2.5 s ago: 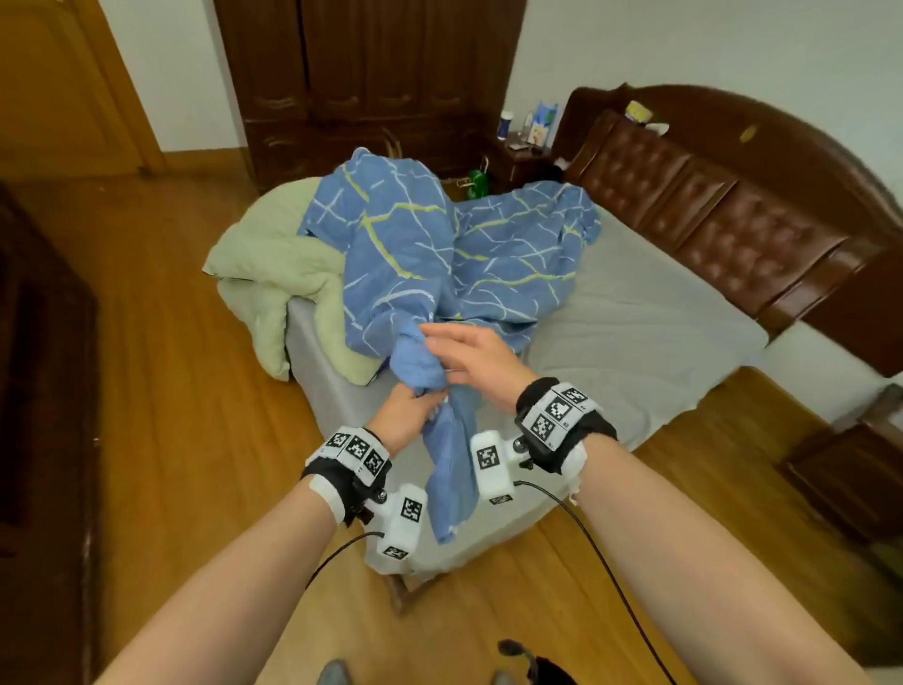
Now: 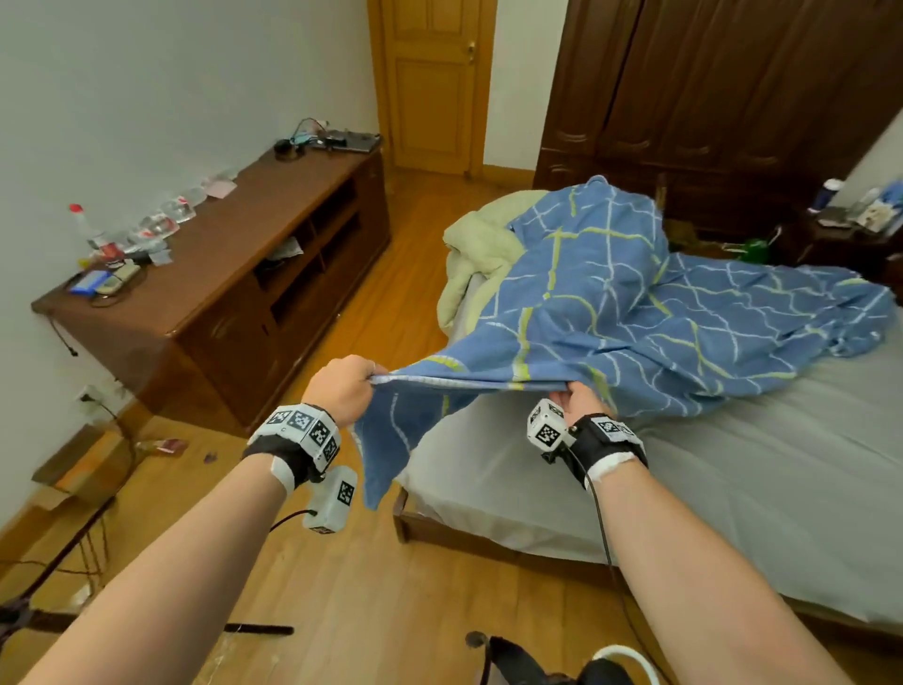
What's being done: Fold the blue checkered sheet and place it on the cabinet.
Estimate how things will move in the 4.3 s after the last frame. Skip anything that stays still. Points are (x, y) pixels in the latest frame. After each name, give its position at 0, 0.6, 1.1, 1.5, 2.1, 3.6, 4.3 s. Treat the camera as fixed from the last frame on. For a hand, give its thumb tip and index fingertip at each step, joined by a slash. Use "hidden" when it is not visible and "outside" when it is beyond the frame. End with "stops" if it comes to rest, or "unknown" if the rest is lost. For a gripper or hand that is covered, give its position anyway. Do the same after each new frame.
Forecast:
blue checkered sheet: (621, 311) (692, 336) (833, 354) (902, 368) (803, 354) outside outside
left hand: (353, 384)/(387, 383) (641, 421)/(659, 415) (634, 439)/(671, 433) (645, 458)/(692, 451) (849, 514)/(814, 441) (869, 475)/(867, 456) outside
right hand: (573, 386)/(572, 384) (703, 408)/(686, 414) (747, 452)/(744, 421) unknown

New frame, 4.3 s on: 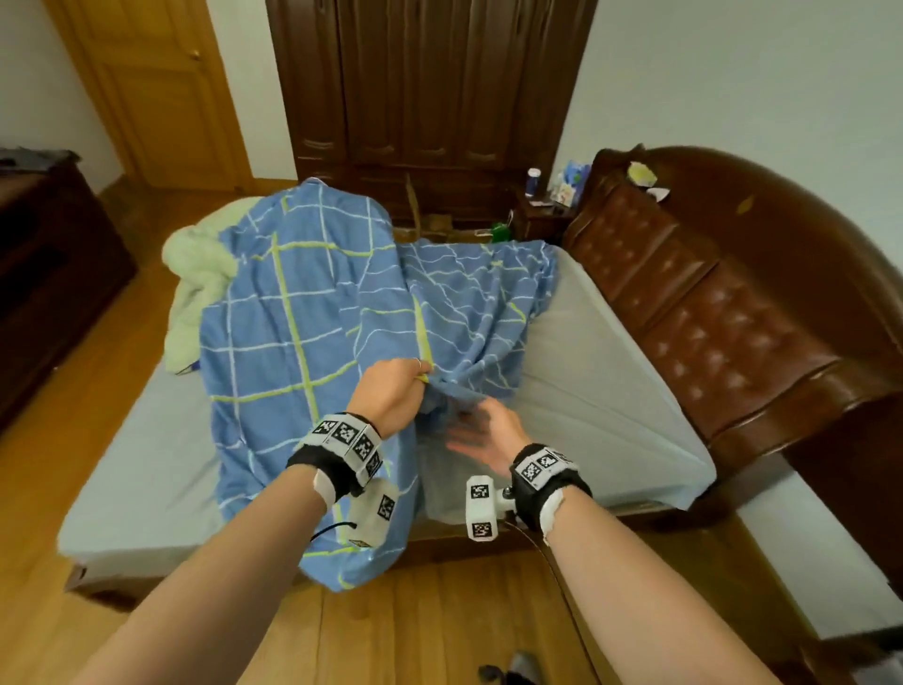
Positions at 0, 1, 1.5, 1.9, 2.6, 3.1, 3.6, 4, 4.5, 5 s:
blue checkered sheet: (367, 325) (455, 299) (432, 318) (485, 311) (571, 298) (539, 302) (663, 316) (637, 348) (455, 362) (455, 362)
left hand: (412, 380)/(432, 371) (433, 373)/(429, 343) (570, 344)/(566, 354) (534, 323)/(526, 343) (709, 311)/(721, 316) (666, 356)/(677, 361) (800, 401)/(805, 411) (784, 403)/(769, 386) (550, 436)/(539, 424) (277, 516)/(274, 504)
right hand: (471, 401)/(457, 400) (562, 320)/(565, 332) (611, 367)/(595, 341) (652, 367)/(648, 364) (730, 353)/(729, 331) (811, 368)/(811, 369) outside (877, 475)/(886, 477) (628, 414)/(616, 409) (396, 466)/(386, 444)

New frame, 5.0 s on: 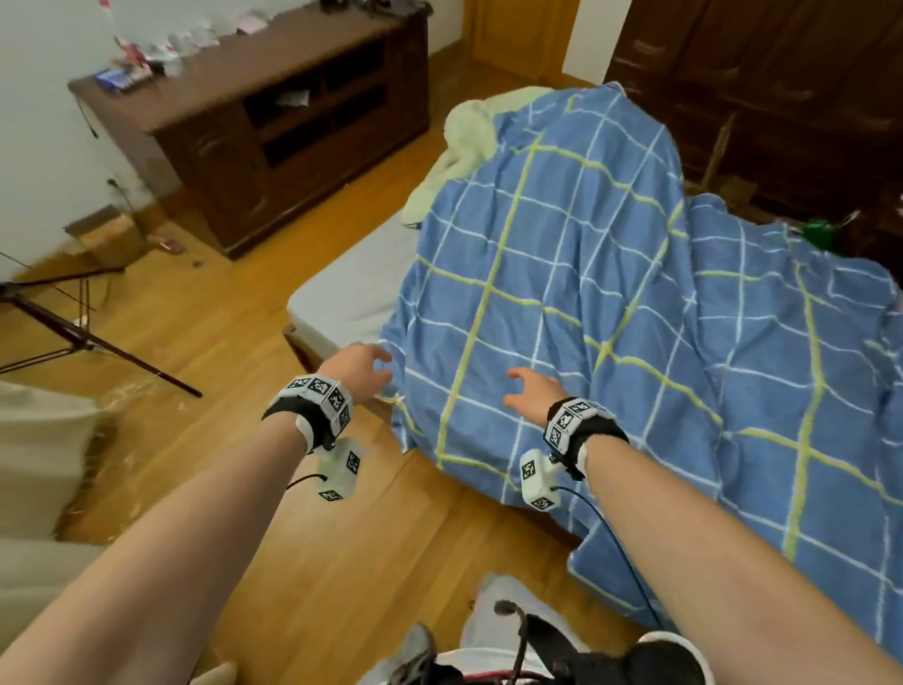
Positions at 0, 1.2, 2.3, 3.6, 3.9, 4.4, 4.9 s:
blue checkered sheet: (642, 332) (476, 299) (364, 147) (648, 384) stops
left hand: (384, 370)/(391, 360) (392, 314)/(392, 321) (275, 188)/(301, 184) (241, 136)/(260, 139) (291, 37)/(305, 41) (374, 14)/(385, 17) (488, 45)/(495, 51)
right hand: (503, 400)/(508, 376) (376, 334)/(408, 336) (257, 242)/(254, 245) (221, 183)/(236, 187) (290, 86)/(299, 87) (391, 48)/(415, 50) (485, 82)/(498, 95)

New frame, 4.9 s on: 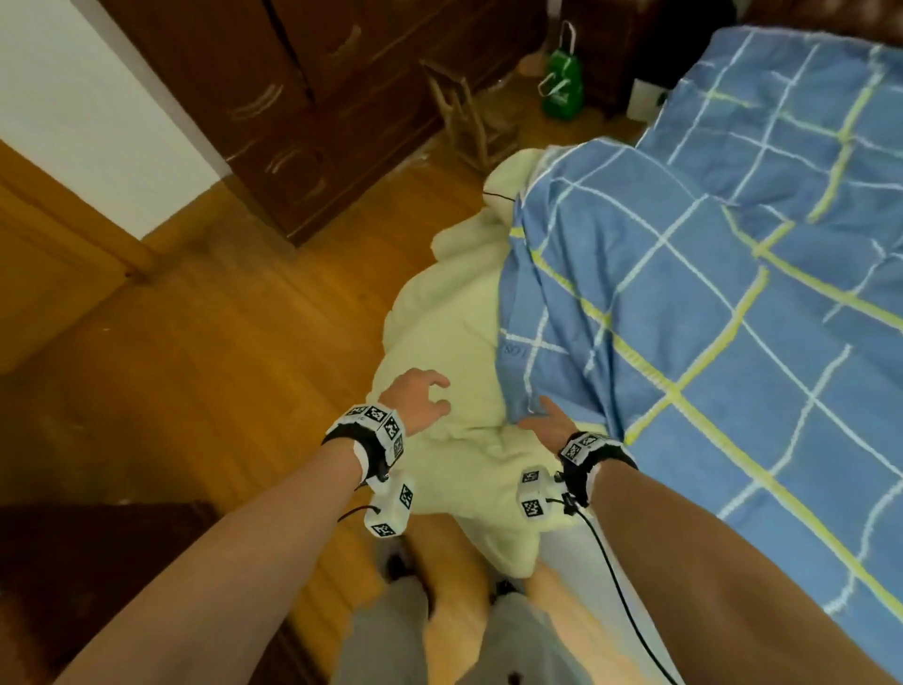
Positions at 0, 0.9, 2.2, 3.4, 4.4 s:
blue checkered sheet: (741, 282) (687, 219) (607, 78) (833, 24) (842, 91)
left hand: (447, 406)/(447, 387) (402, 294)/(419, 305) (258, 48)/(315, 43) outside outside
right hand: (518, 429)/(531, 401) (380, 325)/(398, 321) (313, 63)/(329, 57) outside outside

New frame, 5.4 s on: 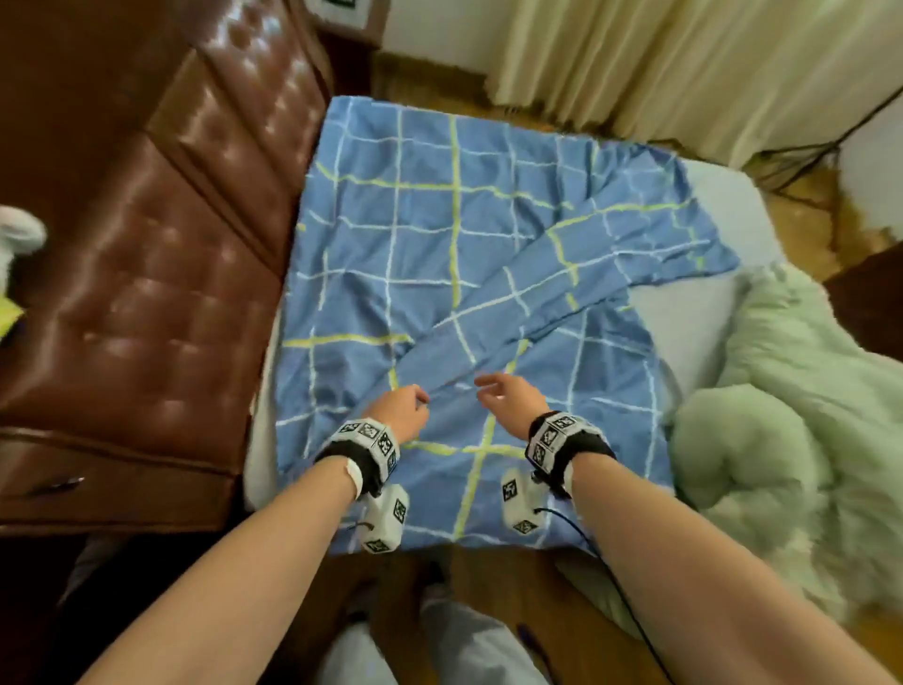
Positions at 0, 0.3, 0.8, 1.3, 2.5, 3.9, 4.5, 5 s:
left hand: (422, 411)/(429, 404) (665, 464)/(661, 456) outside outside outside outside (832, 40)/(823, 47) (792, 81)/(782, 92)
right hand: (482, 397)/(475, 387) (737, 504)/(732, 486) outside outside outside outside (814, 25)/(800, 28) (761, 58)/(745, 66)

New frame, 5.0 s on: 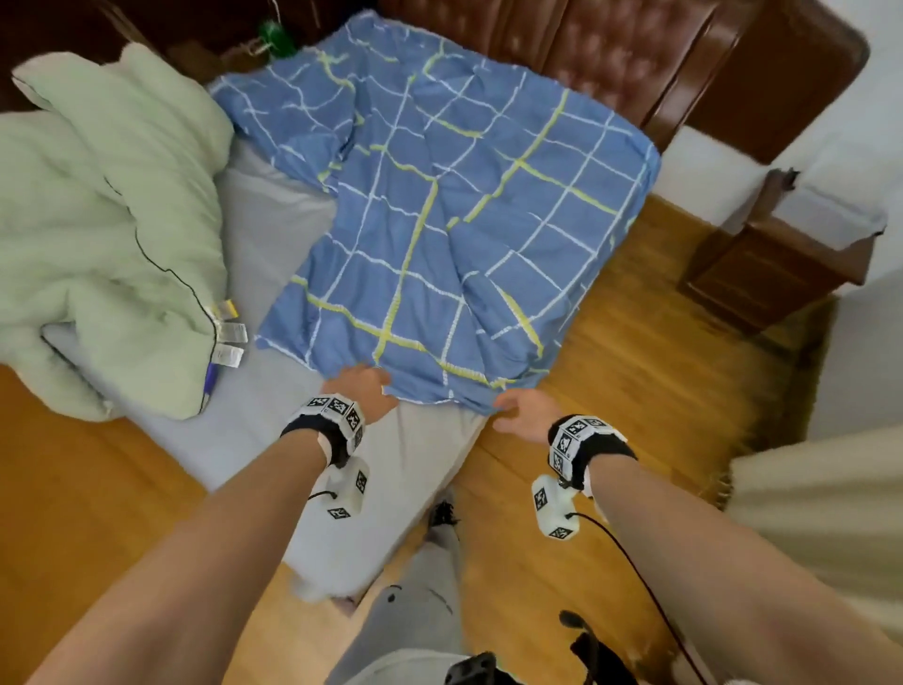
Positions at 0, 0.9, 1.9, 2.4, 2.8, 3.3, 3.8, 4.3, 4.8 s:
blue checkered sheet: (437, 212) (422, 303) (518, 129) (528, 106) (535, 111) (585, 109) (588, 129) (571, 116) (550, 148)
left hand: (391, 396)/(388, 378) (347, 375)/(326, 383) (651, 74)/(650, 71) (763, 74)/(769, 70) (707, 71)/(715, 56) (783, 61)/(783, 55) (775, 86)/(772, 91) (705, 117)/(701, 120) (670, 148)/(660, 145)
right hand: (490, 427)/(493, 405) (373, 387)/(373, 364) (641, 190)/(641, 180) (770, 41)/(766, 51) (756, 65)/(750, 72) (804, 85)/(796, 100) (782, 131)/(774, 141) (735, 133)/(732, 145) (682, 161)/(678, 162)

